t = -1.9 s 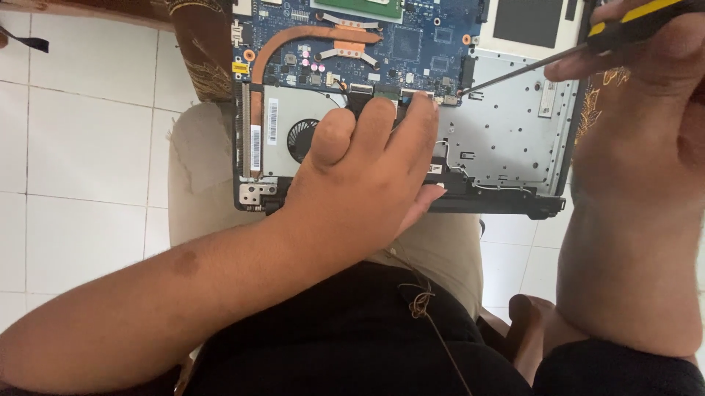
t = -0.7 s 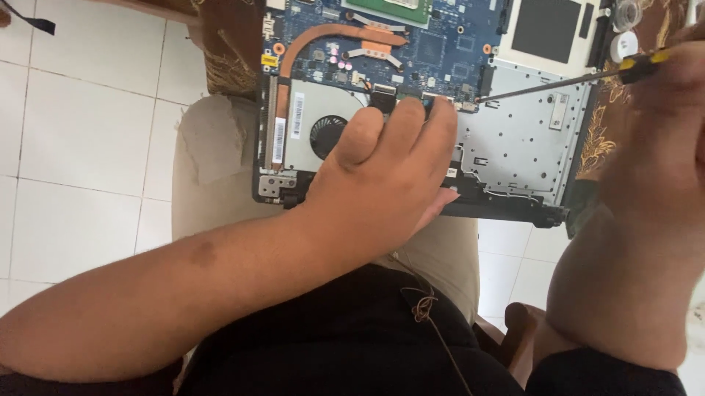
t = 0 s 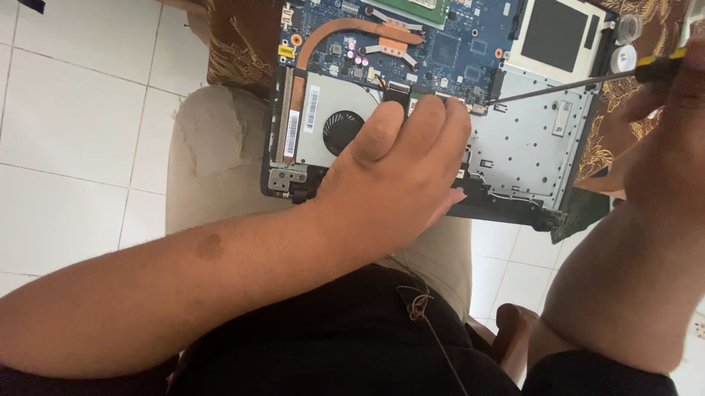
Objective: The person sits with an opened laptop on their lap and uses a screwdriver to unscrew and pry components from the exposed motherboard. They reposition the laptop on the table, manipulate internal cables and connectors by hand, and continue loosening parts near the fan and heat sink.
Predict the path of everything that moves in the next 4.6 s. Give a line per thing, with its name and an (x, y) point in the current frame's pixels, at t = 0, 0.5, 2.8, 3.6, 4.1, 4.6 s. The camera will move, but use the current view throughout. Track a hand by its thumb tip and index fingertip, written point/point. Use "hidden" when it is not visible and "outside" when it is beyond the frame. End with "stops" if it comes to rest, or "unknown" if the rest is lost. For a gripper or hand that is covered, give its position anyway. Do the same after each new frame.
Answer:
yellow and black screwdriver: (636, 73) (634, 72) hidden (614, 74) (618, 70) (612, 76)
left hand: (457, 189)/(432, 133) (456, 191)/(430, 135) (451, 192)/(448, 123) stops
right hand: (647, 92)/(646, 82) (704, 49)/(678, 66) unknown

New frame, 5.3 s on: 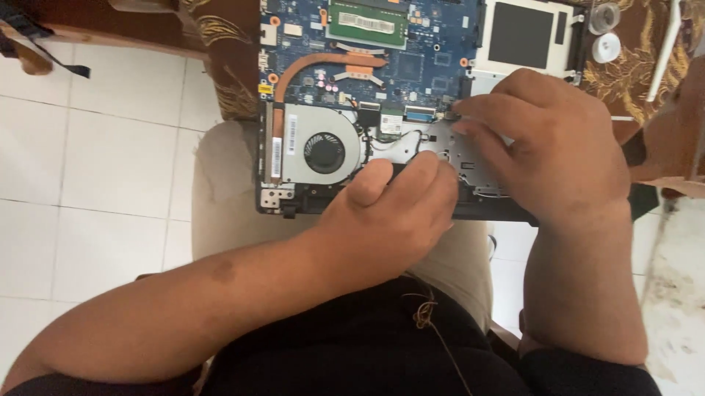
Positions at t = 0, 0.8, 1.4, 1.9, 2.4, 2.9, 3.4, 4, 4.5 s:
left hand: (438, 193)/(424, 208) (422, 187)/(423, 208) (416, 190)/(419, 212) (350, 79)/outside (285, 15)/outside outside outside outside outside
right hand: (463, 123)/(467, 110) (464, 115)/(464, 117) (465, 117)/(467, 122) (461, 123)/(460, 121) stops

